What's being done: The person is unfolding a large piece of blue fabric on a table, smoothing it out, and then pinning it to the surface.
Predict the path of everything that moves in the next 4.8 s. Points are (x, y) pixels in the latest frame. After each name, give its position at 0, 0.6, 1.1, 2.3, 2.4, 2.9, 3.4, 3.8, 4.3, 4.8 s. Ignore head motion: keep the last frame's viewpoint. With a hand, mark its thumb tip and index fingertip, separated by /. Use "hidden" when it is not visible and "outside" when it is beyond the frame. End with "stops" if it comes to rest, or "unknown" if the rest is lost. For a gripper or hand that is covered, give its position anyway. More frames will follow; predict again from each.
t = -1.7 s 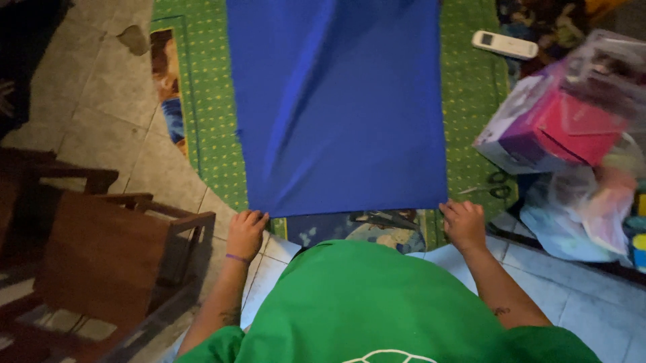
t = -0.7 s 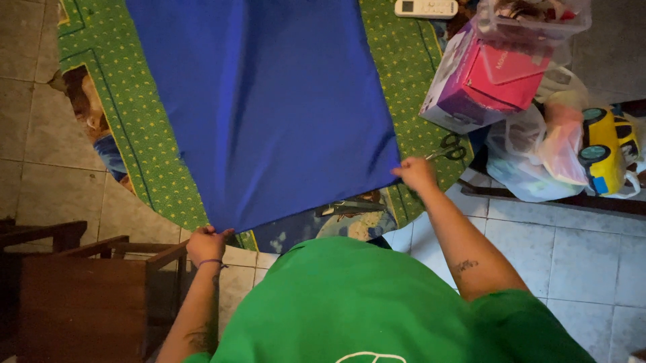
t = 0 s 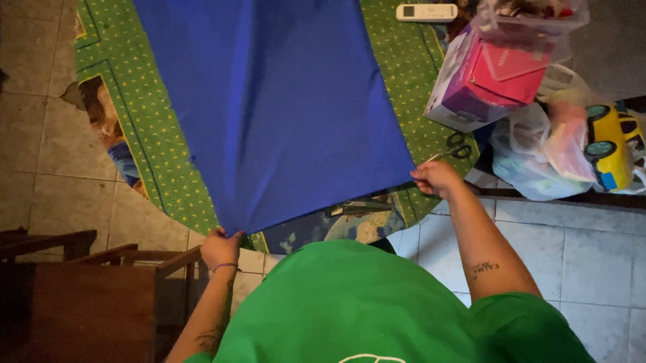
left hand: (242, 234)/(226, 236) (242, 234)/(232, 235) (243, 227)/(230, 232) (239, 233)/(234, 231) (239, 234)/(233, 232) (239, 236)/(234, 235) (228, 232)/(227, 233) stops
right hand: (412, 173)/(414, 171) (414, 181)/(413, 177) (426, 190)/(430, 190) (243, 233)/(244, 231) (242, 234)/(243, 234) (245, 236)/(245, 238) (239, 236)/(242, 235) (237, 236)/(239, 234) (234, 238)/(240, 231) (247, 239)/(250, 233)

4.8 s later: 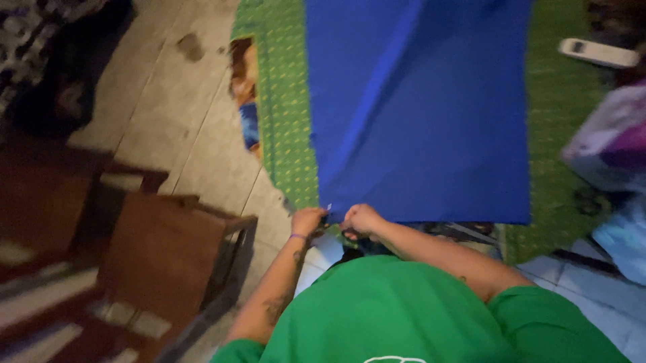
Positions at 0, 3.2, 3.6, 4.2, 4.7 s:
large blue fabric: (420, 109) (411, 80) (423, 71) (416, 76) (415, 67)
left hand: (324, 213)/(327, 218) (311, 89)/(300, 90) (321, 68)/(311, 86) (327, 51)/(320, 59) (325, 44)/(318, 50)
right hand: (341, 228)/(345, 223) outside (523, 161)/(524, 161) (555, 114)/(561, 114) (509, 57)/(526, 54)

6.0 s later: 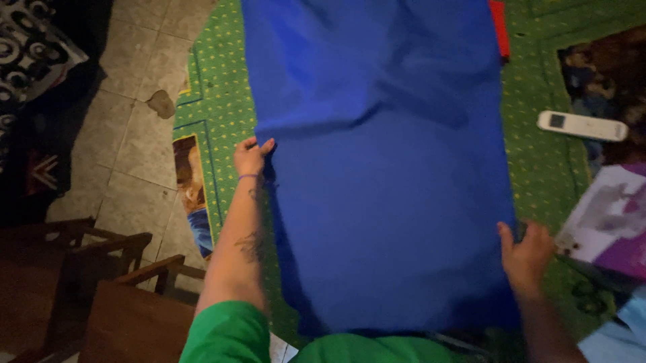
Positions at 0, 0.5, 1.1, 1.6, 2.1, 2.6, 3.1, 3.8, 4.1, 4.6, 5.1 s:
large blue fabric: (384, 156) (383, 169) (383, 181) (376, 197) (362, 199) (356, 198) (356, 198) (355, 208) (355, 209) (352, 205) (350, 203)
left hand: (274, 140)/(260, 138) (275, 170)/(269, 171) (285, 195)/(275, 196) (280, 194)/(271, 195) (278, 191)/(267, 193) (279, 190)/(270, 189) (277, 190)/(268, 190) (278, 189)/(268, 189) (272, 211)/(260, 193) (292, 326)/(291, 324) (286, 333)/(285, 331)
right hand: (500, 225)/(523, 224) (521, 293)/(530, 293) (435, 307)/(437, 303) (290, 333)/(288, 331) (297, 333)/(291, 330) (287, 322)/(297, 321) (288, 323)/(292, 326) (292, 332)/(295, 330) (312, 322)/(313, 320) (314, 337)/(313, 335) (298, 334)/(300, 334)

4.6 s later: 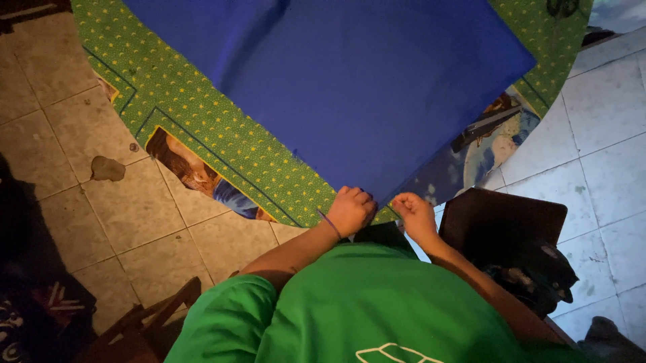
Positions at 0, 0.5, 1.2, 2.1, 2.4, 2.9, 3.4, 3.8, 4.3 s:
left hand: (373, 208)/(370, 207) (373, 213)/(371, 213) (362, 219)/(366, 213) (360, 221)/(363, 203) (359, 221)/(362, 206) (359, 222)/(364, 206) (357, 223)/(361, 207) (359, 223)/(363, 211) (331, 192)/(323, 187)
right hand: (394, 203)/(393, 203) (381, 211)/(383, 211) (375, 210)/(376, 210) (370, 206)/(376, 210) (368, 207)/(373, 210) (367, 207)/(370, 208) (363, 204)/(368, 198) (367, 204)/(374, 194) (384, 192)/(377, 189)

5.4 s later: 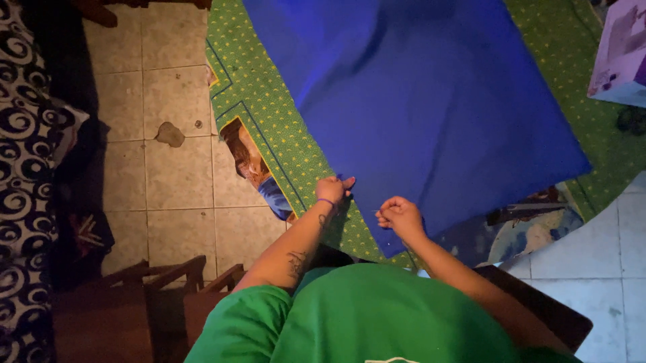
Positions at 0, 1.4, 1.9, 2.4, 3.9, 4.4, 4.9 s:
large blue fabric: (419, 111) (416, 114) (419, 112) (420, 111) (372, 79) (378, 85) (377, 83)
left hand: (354, 184)/(344, 188) (350, 177)/(338, 178) (348, 176)/(342, 179) (348, 174)/(344, 178) (318, 131)/(310, 144) (304, 146)/(311, 128) (315, 126)/(306, 135)
right hand: (382, 212)/(382, 207) (358, 188)/(358, 187) (359, 188)/(355, 184) (358, 187)/(357, 182) outside outside outside

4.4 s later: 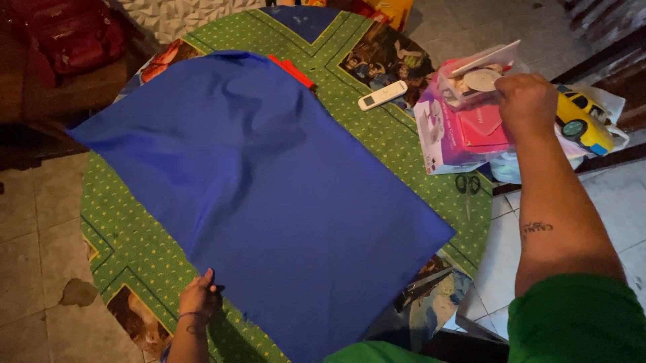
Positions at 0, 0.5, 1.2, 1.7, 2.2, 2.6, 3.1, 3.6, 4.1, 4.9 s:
large blue fabric: (278, 197) (272, 201) (291, 198) (291, 198) (291, 198) (291, 198) (291, 198) (291, 198) (239, 180) (178, 148)
round white pin wheel: (481, 80) (485, 81) (350, 240) (342, 265) (341, 259) stops
left hand: (212, 287)/(215, 266) (212, 271)/(203, 285) (332, 280)/(309, 234) (349, 278)/(337, 259) (250, 296)/(245, 287) outside (55, 293)/(56, 287) (51, 187)/(53, 185) (89, 110)/(95, 111) (56, 74)/(70, 72)
right hand: (507, 99)/(504, 95) (508, 95)/(504, 83) (374, 241)/(365, 235) (387, 257)/(384, 249) (338, 301)/(335, 294) (231, 322)/(226, 316) (208, 291)/(210, 276) (193, 247)/(197, 243) (184, 245)/(190, 243) (165, 202)/(172, 204)

